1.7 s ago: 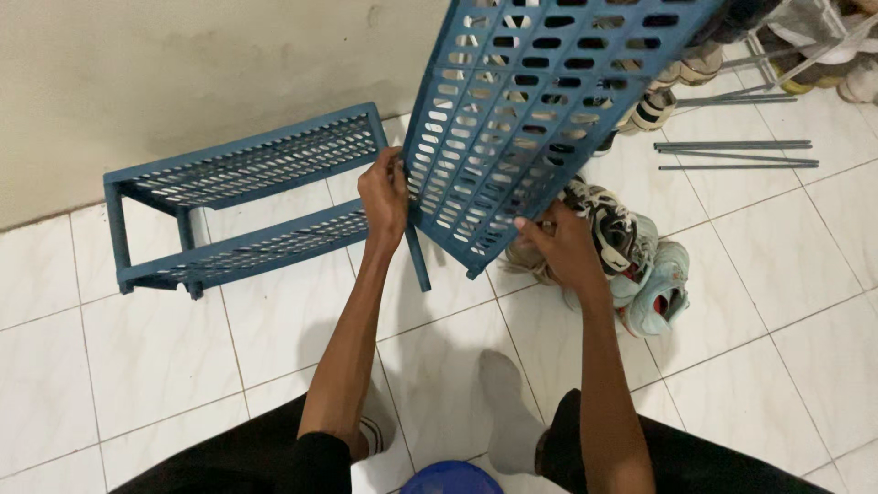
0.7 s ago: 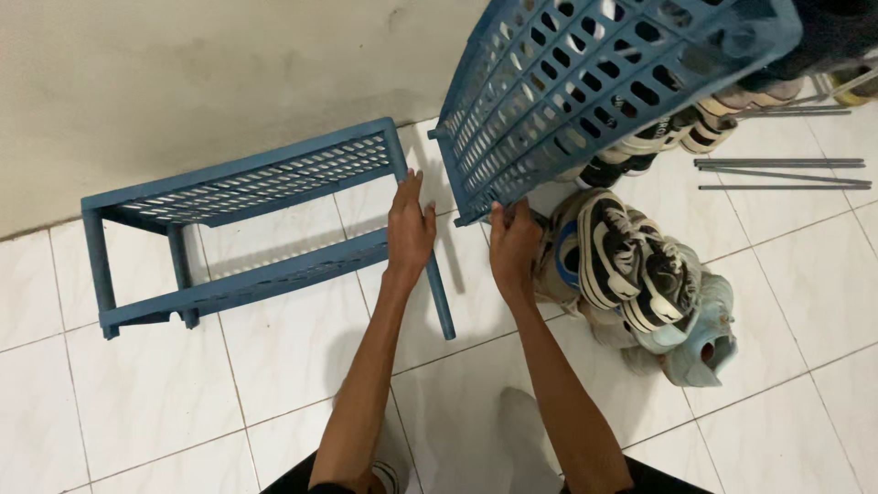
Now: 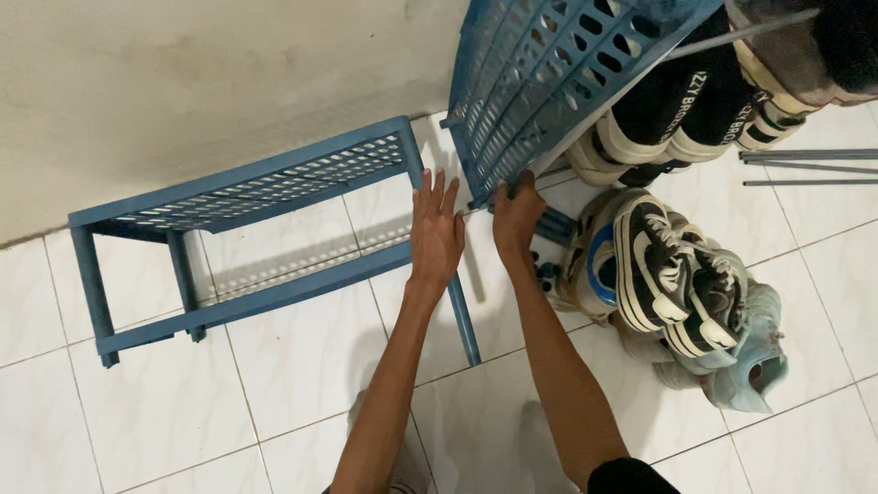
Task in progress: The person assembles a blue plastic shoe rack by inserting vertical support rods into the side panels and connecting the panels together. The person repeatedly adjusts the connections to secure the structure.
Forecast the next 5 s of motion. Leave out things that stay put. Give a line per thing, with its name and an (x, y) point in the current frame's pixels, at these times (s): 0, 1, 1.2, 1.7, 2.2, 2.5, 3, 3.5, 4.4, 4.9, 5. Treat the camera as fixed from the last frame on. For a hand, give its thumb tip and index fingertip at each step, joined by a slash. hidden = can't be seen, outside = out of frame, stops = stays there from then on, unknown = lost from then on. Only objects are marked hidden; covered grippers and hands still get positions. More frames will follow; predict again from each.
blue perforated shelf panel: (549, 82) (489, 165) stops
left hand: (457, 215)/(454, 180) (444, 233)/(454, 203) (415, 242)/(422, 214) (424, 264)/(425, 229) (431, 267)/(429, 228) (431, 261)/(430, 229) (438, 261)/(432, 229) (437, 277)/(432, 233) (427, 269)/(431, 231) (432, 267)/(429, 230) (435, 265)/(427, 229)
right hand: (502, 181)/(511, 177) (481, 223)/(483, 228) (445, 249)/(443, 247) (438, 259)/(445, 257) (438, 247)/(436, 256) (438, 249)/(448, 247) (441, 249)/(448, 249) (448, 242)/(434, 252) (444, 245)/(442, 254) (443, 238)/(437, 256) (437, 243)/(433, 256)

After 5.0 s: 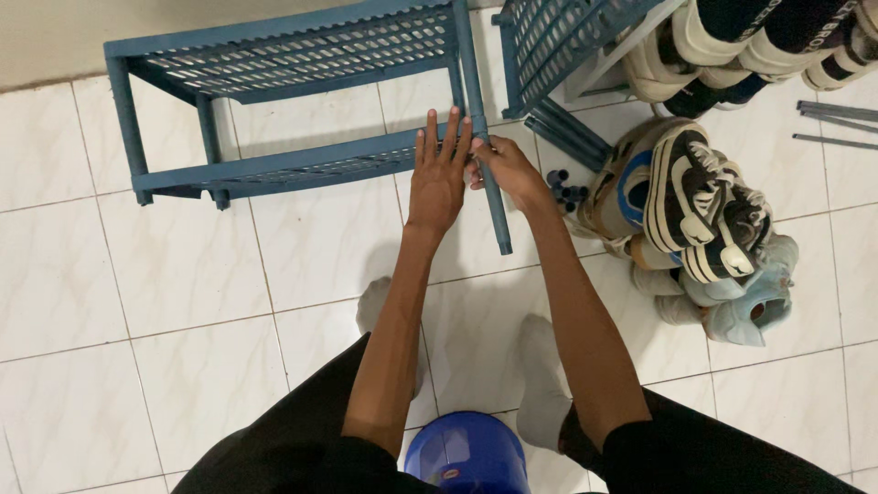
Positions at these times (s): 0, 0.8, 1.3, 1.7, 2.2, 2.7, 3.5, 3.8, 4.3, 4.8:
blue plastic support rod: (495, 200) (491, 200) (486, 206) (486, 207) (485, 201) (487, 213) (537, 197) (545, 185) (559, 139) (552, 151)
left hand: (468, 162)/(467, 118) (457, 166)/(467, 119) (460, 159)/(467, 117) (463, 146)/(462, 118) (454, 153)/(460, 112) (452, 151)/(462, 107) (533, 196)/(521, 166) (528, 167)/(530, 160) (500, 177)/(505, 160) (482, 177)/(484, 162)
right hand: (472, 140)/(465, 155) (481, 131)/(470, 152) (477, 136)/(467, 155) (469, 141)/(464, 160) (472, 137)/(463, 158) (469, 165)/(484, 162) (532, 164)/(546, 153) (527, 165)/(538, 148) (528, 147)/(541, 113) (522, 149)/(528, 133)

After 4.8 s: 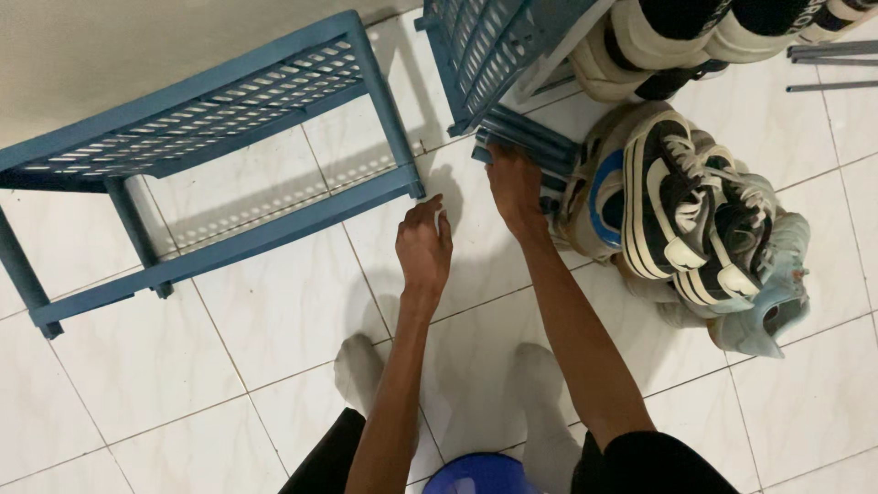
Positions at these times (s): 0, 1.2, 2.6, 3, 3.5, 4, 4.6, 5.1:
blue two-shelf shoe rack: (199, 178) (208, 201) (249, 236) (251, 239) (252, 234) (253, 235) (253, 233) (251, 224)
blue plastic support rod: (381, 96) (381, 96) (443, 204) (443, 210) (444, 204) (445, 200) (453, 207) (452, 219)
left hand: (441, 214)/(441, 197) (380, 223)/(378, 202) (451, 300)/(424, 276) (451, 300)/(425, 270) (451, 300)/(426, 274) (451, 302)/(427, 274) (455, 295)/(420, 275) (425, 282)/(411, 241)
right hand: (488, 167)/(492, 150) (421, 217)/(413, 191) (438, 239)/(438, 240) (434, 241)/(435, 239) (439, 232)/(435, 235) (441, 230)/(440, 231) (449, 231)/(450, 236) (453, 221)/(446, 228)

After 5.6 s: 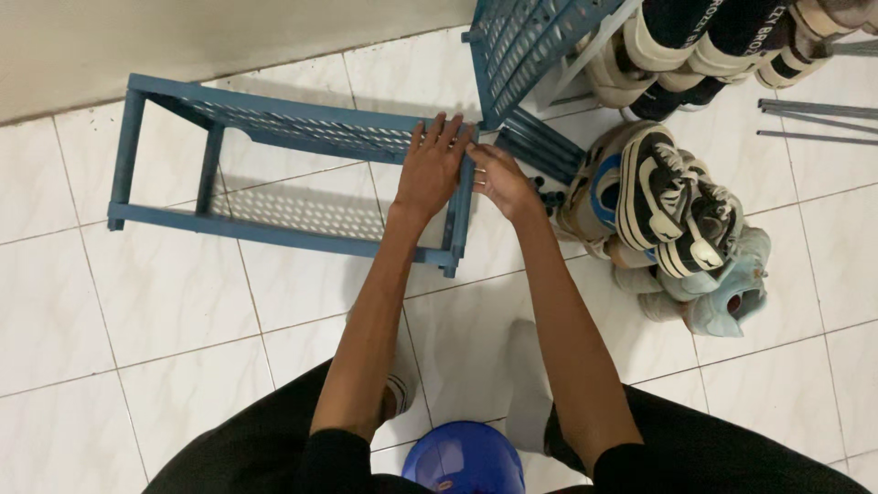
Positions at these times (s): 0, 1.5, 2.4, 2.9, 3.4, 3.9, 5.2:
blue two-shelf shoe rack: (291, 172) (290, 178) (287, 175) (291, 173) (296, 171) (293, 172) (320, 155)
blue plastic support rod: (464, 199) (463, 207) (466, 211) (467, 229) (517, 167) (526, 157) (540, 149)
left hand: (455, 161)/(469, 124) (451, 156)/(462, 127) (450, 154)/(463, 125) (456, 146)/(468, 124) (510, 160)/(509, 147) (515, 147)/(510, 132) (491, 137)/(494, 118)
right hand: (471, 146)/(461, 150) (461, 153)/(453, 158) (455, 159)/(456, 173) (458, 186)/(465, 187) (499, 161)/(510, 145) (524, 168)/(533, 147) (531, 151)/(536, 133)

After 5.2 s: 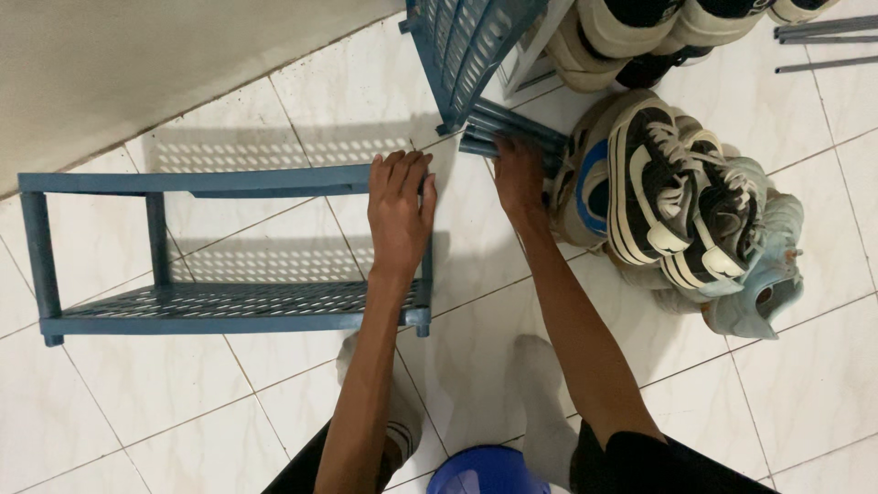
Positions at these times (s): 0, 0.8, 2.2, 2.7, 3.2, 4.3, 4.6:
blue two-shelf shoe rack: (230, 247) (231, 257) (246, 251) (235, 263) (257, 263) (259, 237) (260, 235)
left hand: (429, 177)/(428, 156) (388, 233)/(375, 200) (297, 297)/(283, 285) (296, 296)/(283, 288) (263, 305)/(266, 296) (225, 349)/(238, 350) (219, 350)/(230, 349)
right hand: (495, 158)/(498, 137) (424, 224)/(426, 212) (363, 256)/(350, 234) (324, 266)/(311, 244) (341, 256)/(321, 248) (247, 364)/(264, 357) (240, 357)/(251, 348)

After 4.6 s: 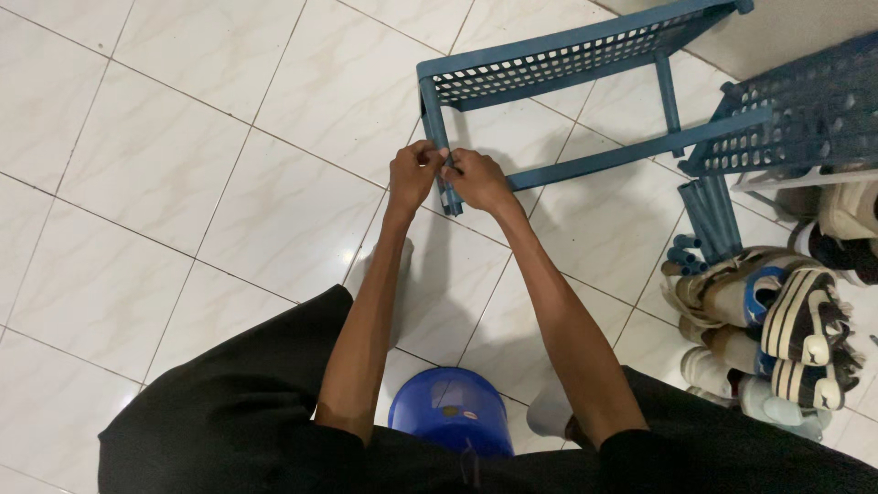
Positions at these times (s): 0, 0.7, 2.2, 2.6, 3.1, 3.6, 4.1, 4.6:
left hand: (444, 151)/(439, 159) (448, 148)/(438, 152) (436, 122)/(447, 143) (425, 119)/(449, 132) (423, 124)/(449, 128) (414, 104)/(401, 84) (415, 73)/(409, 65) (412, 71)/(405, 65)
right hand: (444, 171)/(448, 173) (457, 175)/(462, 169) (464, 184)/(459, 169) (469, 179)/(460, 166) (465, 172)/(459, 161) (443, 130)/(447, 131) (425, 122)/(420, 135) (420, 106)/(414, 126)

